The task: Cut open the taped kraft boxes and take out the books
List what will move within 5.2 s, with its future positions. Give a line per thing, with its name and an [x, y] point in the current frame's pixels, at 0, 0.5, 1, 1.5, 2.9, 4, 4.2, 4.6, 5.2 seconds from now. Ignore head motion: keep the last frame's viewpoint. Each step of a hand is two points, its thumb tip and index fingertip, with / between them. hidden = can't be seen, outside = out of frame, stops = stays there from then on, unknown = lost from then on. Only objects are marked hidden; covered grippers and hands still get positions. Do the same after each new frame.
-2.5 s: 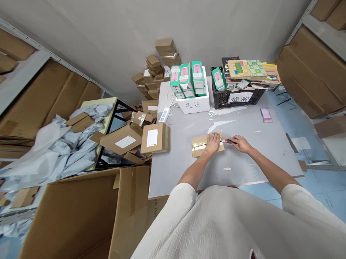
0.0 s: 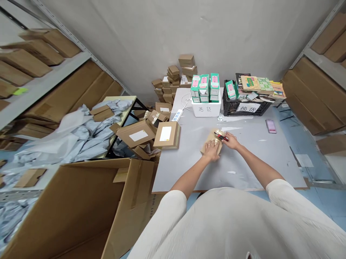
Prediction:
red and black utility knife: [222, 137] [223, 139] [232, 141] [230, 143] [235, 145] [228, 146] [229, 145] [230, 146] [238, 142]
left hand: [218, 157]/[219, 143] [210, 153]/[217, 143] [216, 153]/[219, 146] [216, 153]/[219, 145] [215, 141]/[217, 136] stops
right hand: [222, 140]/[222, 138] [224, 142]/[224, 143] [231, 143]/[233, 144] [232, 144]/[231, 145] [233, 146]/[231, 145] [229, 148]/[227, 144] [229, 148]/[228, 144] [230, 148]/[229, 144] [239, 146]/[238, 142]

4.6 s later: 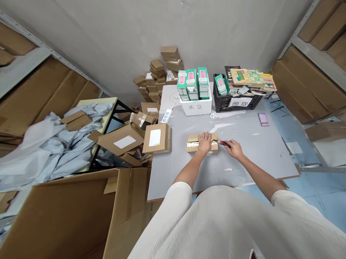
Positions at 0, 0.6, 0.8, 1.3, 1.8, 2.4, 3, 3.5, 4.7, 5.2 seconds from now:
red and black utility knife: [224, 144] [232, 139] [235, 139] [241, 140] [240, 140] [240, 145] stops
left hand: [211, 140]/[212, 134] [211, 142]/[211, 135] [212, 144]/[211, 135] [212, 144]/[210, 136] [211, 144]/[210, 137] [195, 148]/[195, 140] [196, 149]/[196, 146] [196, 151]/[197, 147] [197, 158]/[199, 151] [193, 159]/[191, 142]
right hand: [225, 146]/[224, 142] [234, 143]/[233, 138] [236, 143]/[235, 139] [239, 145]/[241, 143] [234, 143]/[235, 140] [215, 142]/[213, 136] [214, 131]/[215, 132] [215, 135]/[214, 133] [209, 144]/[212, 135] [210, 145]/[213, 134]

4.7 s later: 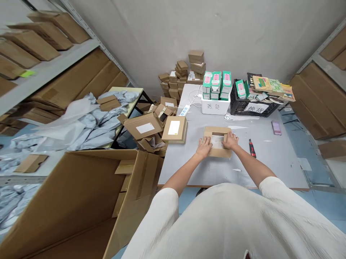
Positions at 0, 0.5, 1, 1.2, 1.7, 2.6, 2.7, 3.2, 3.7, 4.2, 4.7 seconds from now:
left hand: [210, 152]/[213, 146] [206, 152]/[206, 136] [207, 153]/[209, 132] [207, 153]/[208, 132] [207, 154]/[206, 133] stops

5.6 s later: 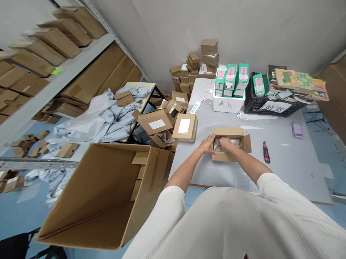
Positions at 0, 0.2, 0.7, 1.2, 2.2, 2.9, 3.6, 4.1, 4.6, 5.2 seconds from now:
small taped kraft box: [228, 144] [228, 144] [228, 144] [228, 143] [228, 144] [231, 142] [235, 137] stops
cream and pink illustrated book: hidden hidden hidden hidden [225, 146] [229, 141] [234, 130] [227, 134] [225, 134] [231, 135]
white wrapping sheet: [231, 143] [231, 143] [232, 143] [231, 143] [231, 144] [231, 140] [236, 124] [235, 135] [227, 133] [219, 133]
left hand: [218, 155]/[216, 133] [218, 155]/[216, 133] [218, 155]/[216, 133] [218, 155]/[216, 134] [218, 155]/[216, 133] [220, 152]/[217, 131] [223, 132]/[221, 130] [226, 130]/[224, 128] [222, 132]/[218, 127] [222, 136]/[223, 128]
right hand: [220, 148]/[219, 144] [220, 147]/[220, 144] [220, 146]/[218, 141] [219, 141]/[217, 139] [224, 146]/[222, 145] [230, 137]/[226, 137] [242, 118]/[241, 118] [232, 124]/[241, 114] [243, 124]/[236, 130] [235, 135]/[234, 132]

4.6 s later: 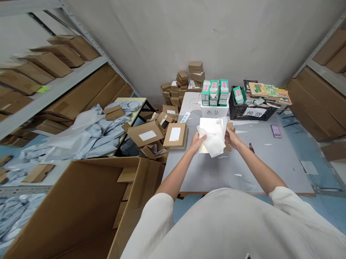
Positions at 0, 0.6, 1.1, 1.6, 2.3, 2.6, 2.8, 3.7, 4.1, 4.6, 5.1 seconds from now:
cream and pink illustrated book: [211, 136] [216, 137] [218, 132] [221, 135] [226, 138] [226, 138] [225, 138] [220, 140] [214, 136] [199, 134] [198, 138]
white wrapping sheet: [214, 136] [207, 136] [207, 138] [209, 136] [213, 134] [212, 134] [213, 134] [231, 130] [229, 130] [218, 128] [218, 140]
left hand: [208, 134]/[205, 130] [208, 138]/[209, 131] [209, 133]/[208, 131] [213, 133]/[207, 134] [214, 128]/[209, 131] [213, 126]/[208, 129] [213, 127]/[208, 129] [213, 127]/[210, 131] [204, 123]/[201, 130] [187, 121]/[186, 127] [185, 126]/[185, 131]
right hand: [226, 127]/[221, 132] [220, 136]/[219, 134] [221, 133]/[223, 131] [227, 131]/[229, 129] [230, 133]/[232, 127] [231, 131]/[232, 127] [232, 130]/[232, 129] [230, 133]/[232, 133] [230, 125]/[233, 127] [223, 131]/[223, 130] [217, 140]/[219, 141]

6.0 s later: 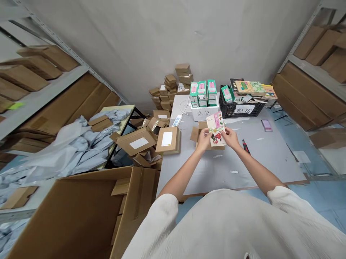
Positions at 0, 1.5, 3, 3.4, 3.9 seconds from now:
cream and pink illustrated book: [216, 130] [211, 131] [214, 126] [240, 109] [248, 89]
left hand: [212, 131]/[209, 129] [210, 135]/[209, 133] [209, 125]/[209, 125] [234, 121]/[231, 121] [242, 95]/[240, 98]
right hand: [220, 131]/[219, 129] [214, 134]/[214, 130] [223, 136]/[225, 133] [248, 120]/[246, 118] [254, 97]/[253, 96]

